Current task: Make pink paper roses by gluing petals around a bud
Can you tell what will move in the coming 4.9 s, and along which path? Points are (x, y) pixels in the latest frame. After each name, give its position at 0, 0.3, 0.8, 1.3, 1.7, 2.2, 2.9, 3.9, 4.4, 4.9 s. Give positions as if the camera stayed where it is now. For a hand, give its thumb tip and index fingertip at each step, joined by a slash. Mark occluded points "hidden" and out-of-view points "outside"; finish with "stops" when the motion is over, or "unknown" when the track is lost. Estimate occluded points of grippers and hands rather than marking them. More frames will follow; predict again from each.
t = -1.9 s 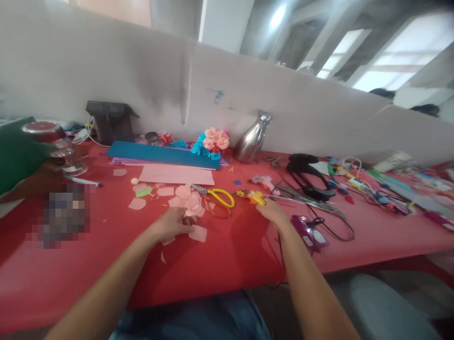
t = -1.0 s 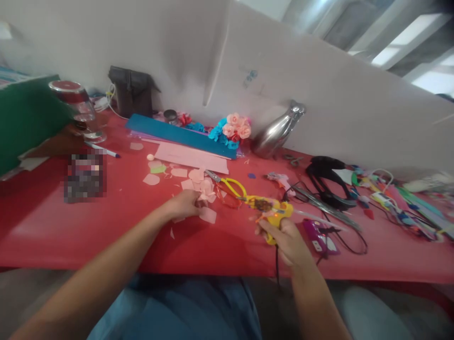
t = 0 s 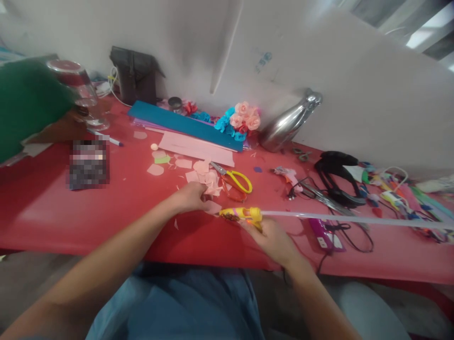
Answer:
yellow hot glue gun: (245, 215) (245, 214) (246, 210) (246, 206) (245, 208) (244, 214) (246, 207) (249, 213) (271, 182) (268, 185)
left hand: (209, 207)/(204, 204) (208, 208)/(204, 203) (217, 214)/(204, 203) (210, 207)/(204, 204) (212, 208)/(202, 203) (209, 207)/(203, 203) (214, 209)/(202, 202) (208, 208)/(203, 203) (209, 205)/(205, 203) (212, 198)/(211, 197)
right hand: (241, 219)/(255, 236) (242, 218)/(248, 231) (242, 214)/(249, 228) (242, 211)/(248, 223) (242, 212)/(246, 224) (242, 219)/(243, 225) (242, 212)/(245, 222) (245, 218)/(253, 230) (269, 177)/(263, 188) (270, 179)/(277, 179)

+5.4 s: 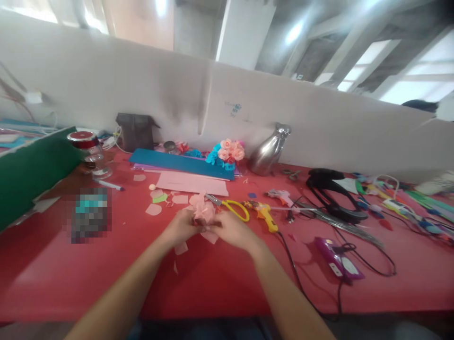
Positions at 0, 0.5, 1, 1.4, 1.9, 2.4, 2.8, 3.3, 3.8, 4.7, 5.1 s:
partly made pink paper rose: (204, 212) (203, 202) (203, 202) (204, 201) (207, 201) (208, 202) (208, 201) (206, 200) (206, 199) (207, 201) (207, 203)
pink paper petal: (210, 236) (217, 198) (220, 199) (213, 197) (207, 206) hidden hidden hidden hidden hidden hidden
left hand: (204, 228)/(204, 229) (196, 200)/(197, 210) (199, 200)/(199, 208) (202, 202)/(203, 209) (203, 206)/(205, 210) (205, 208)/(205, 217) (205, 208)/(206, 215) (204, 206)/(204, 213) (202, 205)/(200, 207) (204, 206)/(200, 210) (204, 208)/(200, 211)
right hand: (208, 227)/(210, 235) (219, 191)/(218, 192) (223, 195)/(223, 195) (218, 192)/(217, 195) (216, 192)/(214, 196) (218, 195)/(215, 200) (215, 197)/(214, 203) (213, 199)/(211, 202) (211, 200)/(208, 198) (206, 207)/(204, 200) (205, 209)/(203, 201)

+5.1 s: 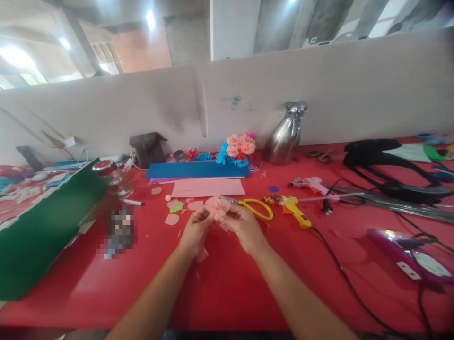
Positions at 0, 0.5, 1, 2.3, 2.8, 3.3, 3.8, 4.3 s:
right hand: (215, 215)/(213, 207) (215, 214)/(212, 206) (215, 215)/(213, 211) (213, 215)/(216, 215) (216, 217)/(214, 211) (223, 212)/(220, 213) (227, 204)/(224, 214) (246, 195)/(239, 197)

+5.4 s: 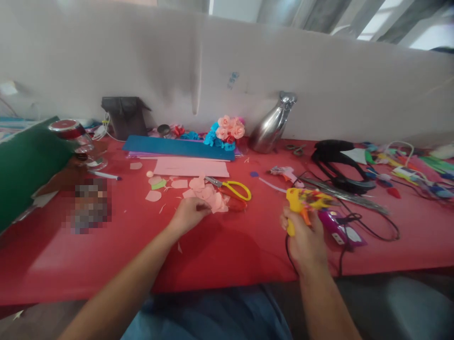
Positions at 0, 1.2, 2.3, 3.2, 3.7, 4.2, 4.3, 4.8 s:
yellow hot glue gun: (302, 202) (239, 221) (236, 224) (239, 223) (273, 173) stops
partly made pink paper rose: (215, 200) (211, 202) (210, 202) (209, 200) (202, 186) (205, 188) (204, 185) (215, 178)
left hand: (209, 210)/(213, 211) (203, 212)/(207, 213) (203, 213)/(207, 214) (202, 213)/(206, 215) (197, 191)/(196, 191) (203, 192)/(199, 192) (205, 190)/(200, 192) (215, 185)/(213, 187)
right hand: (285, 207)/(287, 205) (237, 229)/(234, 222) (236, 229)/(236, 226) (242, 226)/(244, 228) (266, 174)/(269, 177) (267, 176)/(266, 174) (255, 177)/(254, 174) (216, 182)/(213, 180)

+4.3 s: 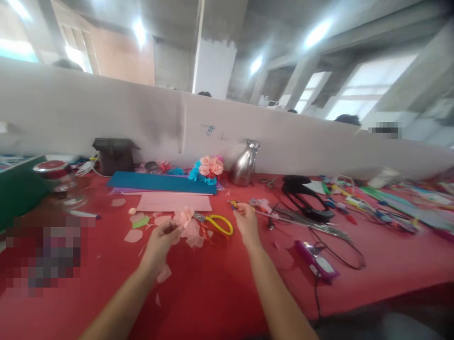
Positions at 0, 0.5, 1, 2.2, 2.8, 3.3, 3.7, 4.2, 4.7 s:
partly made pink paper rose: (185, 220) (195, 213) (195, 214) (193, 214) (191, 215) (191, 215) (190, 217) (190, 222) (194, 226)
left hand: (186, 226)/(181, 228) (195, 220)/(194, 222) (190, 223)/(189, 225) (188, 221)/(188, 221) (189, 221)/(188, 218) (190, 222)/(189, 221) (188, 223)/(189, 222) (191, 227)/(194, 226) (189, 225)/(191, 226)
right hand: (233, 210)/(232, 207) (196, 217)/(194, 215) (193, 221)/(192, 221) (191, 220)/(190, 224) (189, 222)/(188, 223) (189, 222)/(189, 228) (189, 224)/(187, 227) (188, 228)/(187, 231) (204, 216)/(197, 218)

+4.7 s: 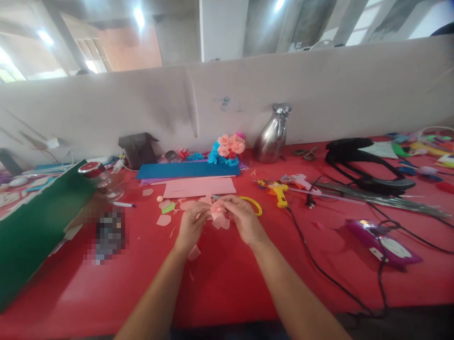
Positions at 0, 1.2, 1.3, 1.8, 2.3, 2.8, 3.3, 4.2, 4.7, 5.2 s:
partly made pink paper rose: (216, 212) (208, 210) (211, 210) (211, 213) (205, 211) (207, 214) (210, 215) (212, 207) stops
left hand: (212, 210)/(214, 212) (209, 214)/(210, 209) (211, 215)/(211, 210) (211, 221)/(213, 211) (206, 213)/(208, 213) (206, 210)/(207, 209) (208, 215)/(210, 212) (210, 208)/(209, 208) stops
right hand: (225, 201)/(219, 203) (223, 207)/(219, 206) (225, 204)/(220, 208) (219, 210)/(221, 218) (218, 210)/(212, 203) (214, 213)/(213, 219) (220, 210)/(218, 214) (226, 202)/(224, 210) (219, 206)/(223, 215) (217, 210)/(224, 213)

